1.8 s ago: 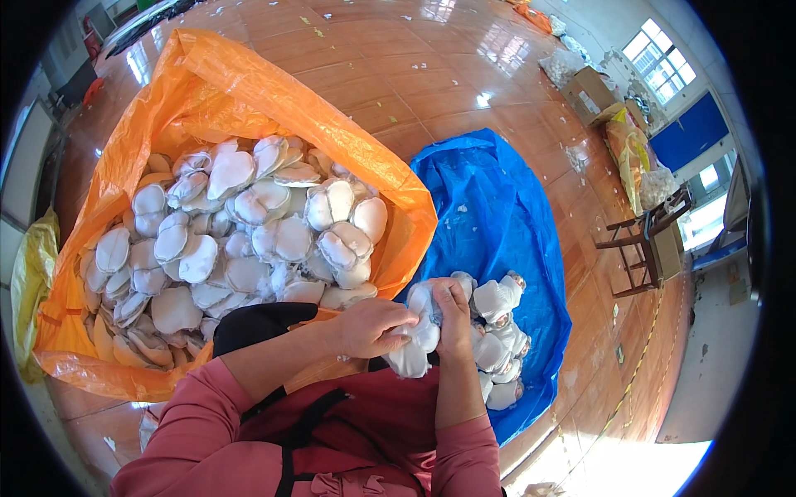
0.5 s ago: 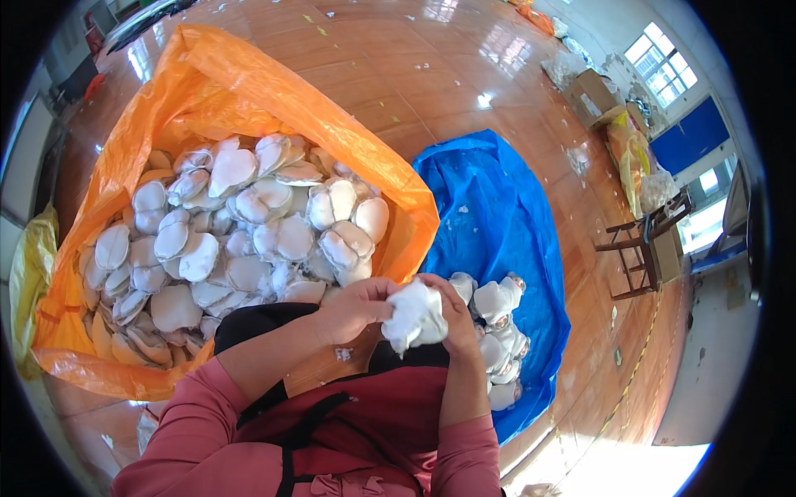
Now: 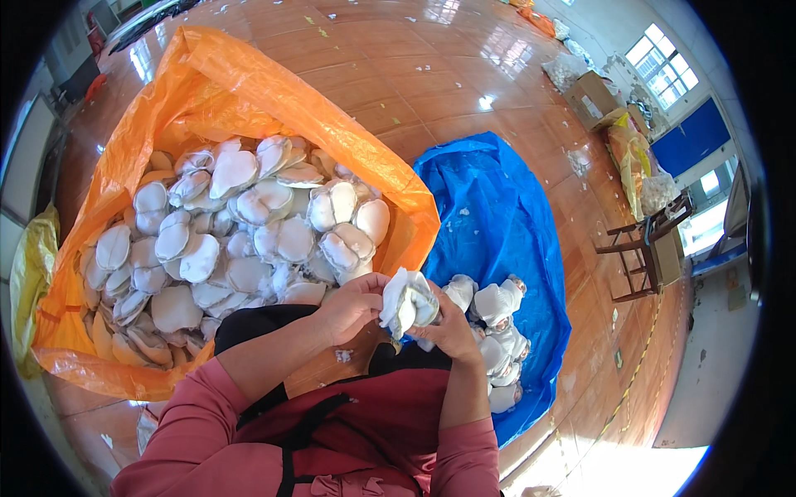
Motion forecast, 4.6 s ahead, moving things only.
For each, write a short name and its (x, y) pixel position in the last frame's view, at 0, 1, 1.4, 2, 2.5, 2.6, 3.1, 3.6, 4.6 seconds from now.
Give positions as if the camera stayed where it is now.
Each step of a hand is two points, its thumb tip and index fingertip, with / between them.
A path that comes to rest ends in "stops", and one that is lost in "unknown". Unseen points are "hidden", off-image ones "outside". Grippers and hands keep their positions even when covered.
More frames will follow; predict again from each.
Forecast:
white and grey plush toy skin: (409, 304) (410, 323) (394, 323) (399, 323) (397, 314) (403, 313) (420, 317) (408, 307) (400, 292)
left hand: (387, 295)/(395, 288) (413, 354)/(399, 326) (392, 330)/(387, 311) (387, 306)/(384, 294) (385, 298)/(372, 293) (391, 302)/(381, 297) (402, 327)/(406, 308) (387, 294)/(381, 287) (398, 289)/(397, 275)
right hand: (406, 329)/(415, 282) (409, 318)/(409, 294) (405, 325)/(399, 294) (406, 327)/(402, 297) (405, 311)/(407, 289) (414, 308)/(416, 286) (434, 306)/(430, 284) (419, 304)/(422, 282) (420, 292)/(425, 269)

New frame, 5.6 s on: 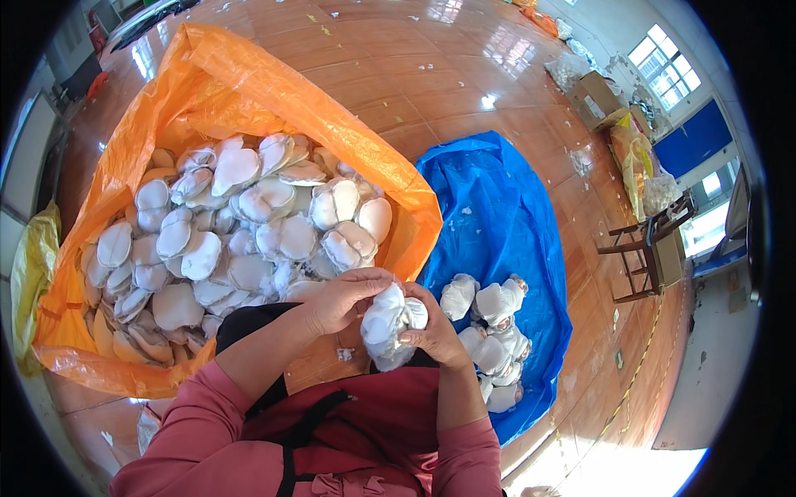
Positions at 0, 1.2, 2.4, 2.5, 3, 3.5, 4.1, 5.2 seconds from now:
white and grey plush toy skin: (392, 326) (420, 310) (407, 309) (408, 310) (411, 314) (409, 316) (393, 298) (400, 287)
left hand: (383, 281)/(398, 286) (403, 317)/(416, 287) (405, 331)/(421, 307) (406, 338)/(424, 317) (398, 323)/(404, 299) (398, 314)/(401, 297) (375, 287)/(382, 275) (398, 305)/(406, 296)
right hand: (399, 339)/(402, 286) (416, 298)/(428, 288) (397, 311)/(408, 293) (401, 310)/(411, 293) (407, 310)/(420, 291) (408, 309)/(420, 289) (392, 301)/(411, 285) (406, 295)/(417, 278)

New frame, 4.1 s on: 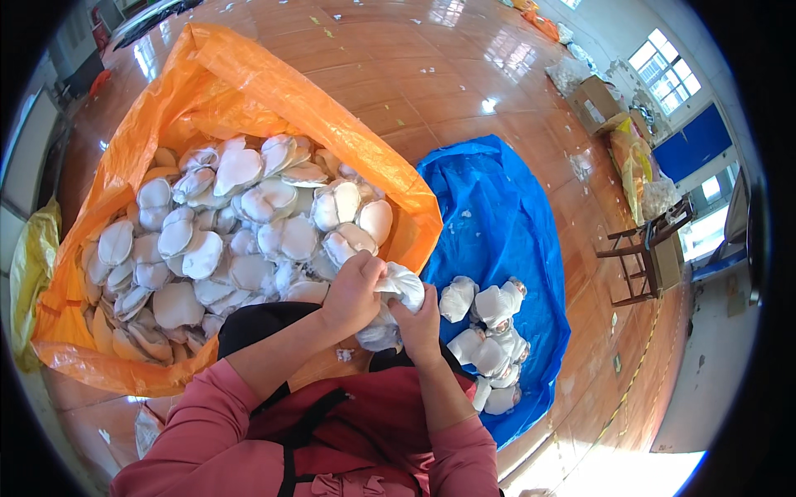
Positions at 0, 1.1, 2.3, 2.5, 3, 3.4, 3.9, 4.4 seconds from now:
white and grey plush toy skin: (393, 298) (400, 287) (404, 313) (396, 319) (408, 316) (384, 310) (399, 315) (416, 311)
left hand: (375, 287)/(382, 275) (398, 305)/(407, 296) (395, 306)/(382, 292) (393, 300)/(377, 292) (398, 305)/(390, 289) (374, 277)/(366, 273) (403, 309)/(388, 290) (395, 310)/(396, 302)
right hand: (392, 301)/(411, 285) (406, 295)/(417, 279) (422, 293)/(416, 281) (429, 300)/(421, 290) (439, 300)/(429, 288) (408, 294)/(409, 279) (410, 301)/(412, 282) (437, 296)/(432, 286)

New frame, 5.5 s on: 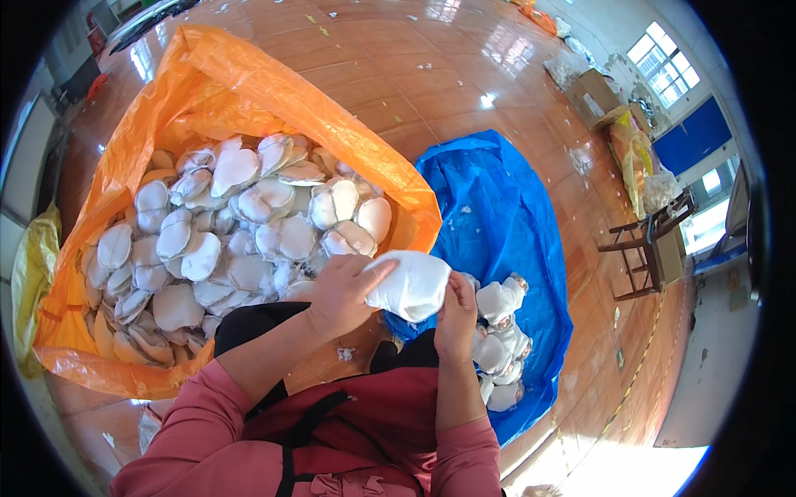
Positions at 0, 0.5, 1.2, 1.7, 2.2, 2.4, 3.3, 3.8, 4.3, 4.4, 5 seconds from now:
white and grey plush toy skin: (407, 286) (399, 274) (400, 294) (399, 293) (398, 284) (400, 288) (413, 292) (395, 290) (391, 306) (387, 308) (383, 314)
left hand: (385, 299)/(396, 264) (383, 289)/(385, 256) (386, 303)/(387, 291) (382, 300)/(382, 290) (381, 297)/(387, 286) (387, 299)/(389, 292) (377, 291)/(397, 265) (378, 294)/(382, 274) (393, 319)/(399, 286) (388, 312)/(392, 286) (391, 316)/(388, 296)
right hand: (448, 283)/(447, 273) (413, 293)/(410, 278) (430, 290)/(423, 295) (420, 293)/(424, 286) (414, 302)/(414, 293) (411, 301)/(410, 298) (431, 296)/(423, 291) (423, 293)/(434, 281) (421, 302)/(428, 299) (416, 308)/(424, 304) (411, 309)/(418, 297)

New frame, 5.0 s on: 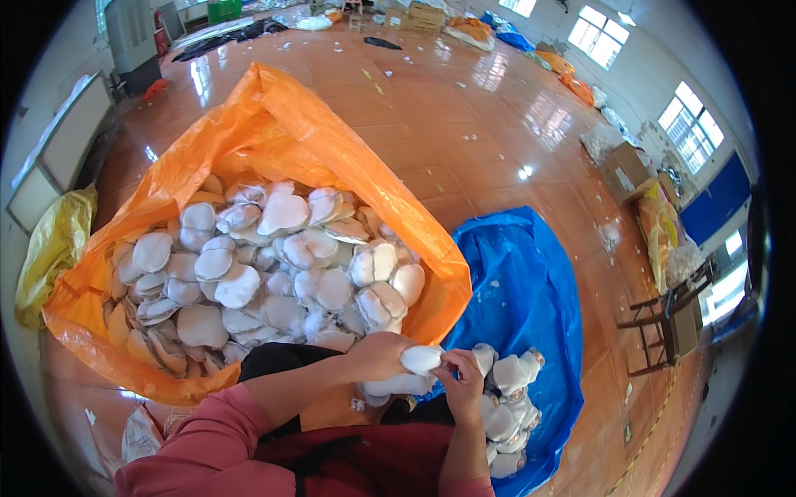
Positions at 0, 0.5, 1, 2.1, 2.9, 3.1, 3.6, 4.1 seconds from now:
white and grey plush toy skin: (408, 372) (404, 366) (394, 374) (381, 386) (394, 385) (415, 390) (403, 369) (440, 354)
left hand: (415, 374)/(416, 357) (406, 359)/(408, 349) (408, 371)/(411, 351) (404, 382)/(409, 353) (407, 385)/(416, 355) (412, 390)/(426, 356) (413, 350)/(426, 345) (418, 332)/(417, 346)
right hand: (434, 371)/(442, 360) (434, 366)/(435, 360) (429, 369)/(426, 365) (425, 379)/(423, 374) (424, 386)/(428, 373) (451, 381)/(455, 372) (429, 391)/(447, 350) (454, 355)/(462, 351)

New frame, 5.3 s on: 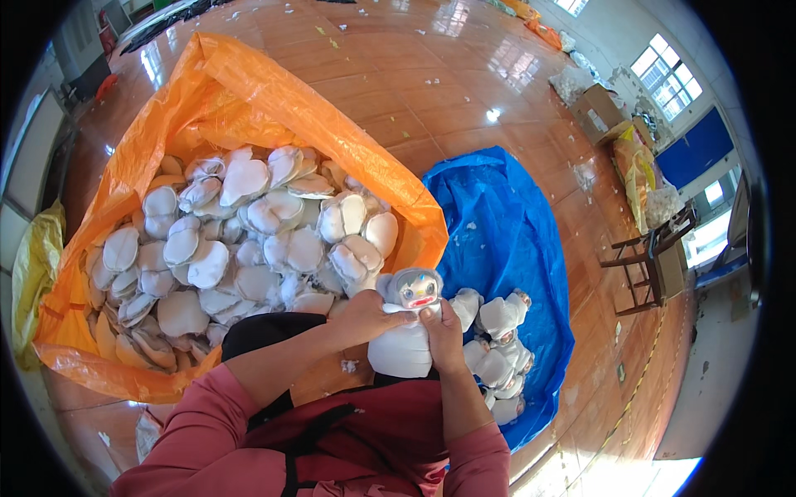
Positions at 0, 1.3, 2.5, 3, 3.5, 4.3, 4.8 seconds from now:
white and grey plush toy skin: (405, 326) (384, 285) (397, 317) (389, 337) (391, 328) (402, 324) (412, 328)
left hand: (413, 324)/(394, 314) (360, 256)/(368, 266) (397, 293)/(395, 277) (396, 307)/(387, 310) (392, 298)/(383, 300) (410, 317)/(403, 298) (411, 315)/(411, 307)
right hand: (423, 306)/(417, 298) (416, 304)/(412, 294) (416, 329)/(420, 321) (407, 334)/(408, 324) (409, 336)/(412, 326) (444, 317)/(446, 294) (436, 296)/(429, 291)

